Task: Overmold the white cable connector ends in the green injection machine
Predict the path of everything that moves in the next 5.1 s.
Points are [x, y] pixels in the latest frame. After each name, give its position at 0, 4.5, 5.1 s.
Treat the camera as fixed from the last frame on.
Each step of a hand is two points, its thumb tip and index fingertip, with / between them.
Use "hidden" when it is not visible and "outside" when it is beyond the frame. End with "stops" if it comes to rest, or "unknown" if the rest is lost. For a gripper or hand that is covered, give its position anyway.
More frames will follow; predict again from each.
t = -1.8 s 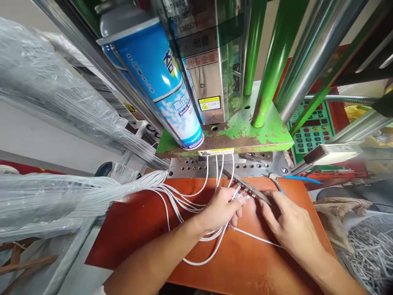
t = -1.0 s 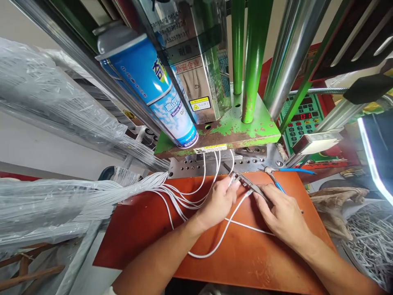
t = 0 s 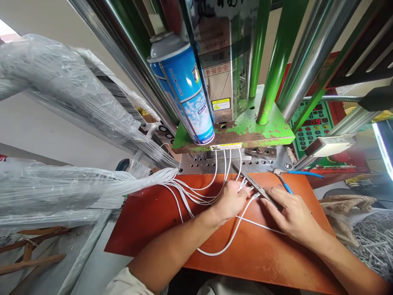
metal connector holder bar: [257, 186] hidden [258, 202]
small bunch of white cables: [216, 179] hidden [230, 173]

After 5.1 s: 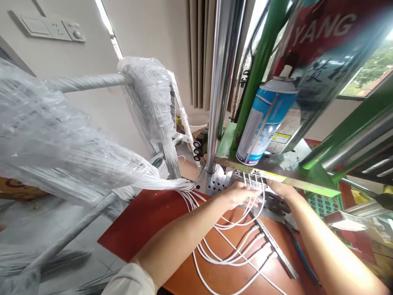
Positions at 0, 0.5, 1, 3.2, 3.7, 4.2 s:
metal connector holder bar: [275, 246] [275, 246] [275, 246] [265, 229] hidden hidden
metal connector holder bar: hidden [266, 185] [260, 205] [271, 217] stops
small bunch of white cables: [246, 209] [256, 222] [249, 252] hidden hidden hidden
small bunch of white cables: [233, 258] [233, 258] [233, 258] [241, 259] [233, 206] [235, 209]
left hand: [262, 193]/[257, 195] [273, 202]/[277, 214] [264, 250]/[255, 264] outside/[270, 270] [265, 197]/[256, 197] [248, 188]/[253, 184]

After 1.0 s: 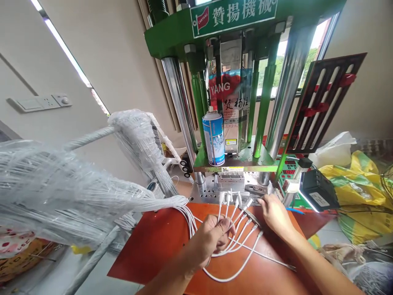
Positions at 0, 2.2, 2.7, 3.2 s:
metal connector holder bar: [241, 197] [248, 203] stops
small bunch of white cables: [236, 244] [237, 247] [222, 205] [225, 208]
left hand: [231, 218]/[232, 234] [256, 273]/[255, 243] [240, 188]/[235, 191] [229, 186]/[232, 182]
right hand: [259, 200]/[261, 207] [268, 229]/[263, 225] unknown

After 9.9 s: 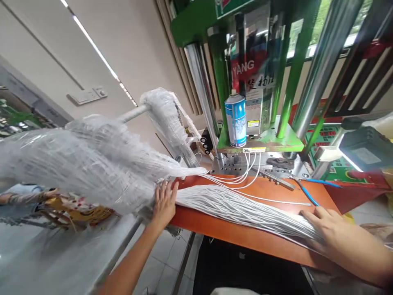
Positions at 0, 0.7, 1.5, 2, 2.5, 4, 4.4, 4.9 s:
large bundle of white cables: [236, 208] [235, 206] [259, 217] stops
small bunch of white cables: hidden hidden [238, 256] [253, 227] [265, 221] [258, 205] [258, 208] [236, 183]
left hand: [171, 199]/[176, 185] [214, 275]/[216, 264] [270, 277]/[252, 280] [263, 210]/[263, 229] [280, 201]/[280, 210] [273, 182]/[269, 188] [275, 185]/[272, 190] [247, 159]/[244, 166]
right hand: [310, 232]/[304, 224] [264, 206]/[262, 202] [286, 255]/[284, 257] unknown

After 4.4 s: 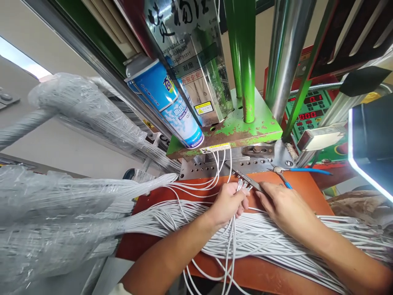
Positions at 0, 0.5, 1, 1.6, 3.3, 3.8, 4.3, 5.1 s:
metal connector holder bar: hidden [222, 141] [228, 148] [236, 157] [272, 183] [276, 179] stops
metal connector holder bar: [247, 179] [242, 190] stops
small bunch of white cables: [214, 178] [214, 178] [219, 170] [218, 189] [218, 209] [159, 173] hidden hidden
small bunch of white cables: [232, 228] [192, 209] [216, 204] [214, 251] [185, 294] [185, 229] [213, 260] [224, 235]
left hand: [251, 190]/[249, 195] [207, 167]/[206, 175] [215, 150]/[219, 150] [218, 186]/[227, 193] [207, 247]/[208, 250] [150, 168]/[157, 168] [227, 194]/[236, 208] [240, 194]/[236, 204]
right hand: [259, 190]/[263, 198] [240, 145]/[242, 138] [224, 127]/[227, 123] [249, 158]/[252, 161] [270, 205]/[256, 204] unknown

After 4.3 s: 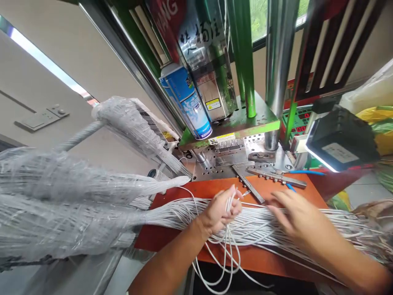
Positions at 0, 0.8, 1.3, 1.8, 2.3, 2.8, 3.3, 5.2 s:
small bunch of white cables: [226, 238] [234, 224] [234, 223] [236, 218] [234, 220] [235, 220] [233, 219] [232, 176]
left hand: [237, 185]/[244, 199] [248, 190]/[244, 199] [249, 188]/[246, 198] [244, 184]/[239, 191] [247, 185]/[242, 190] [237, 184]/[235, 189] [239, 181]/[235, 191] [229, 155]/[233, 151]
right hand: [267, 203]/[271, 201] [261, 192]/[259, 195] [257, 196]/[260, 201] [260, 191]/[260, 195] [257, 195]/[258, 196] [259, 193]/[259, 194] [257, 196]/[256, 196] [237, 146]/[233, 143]

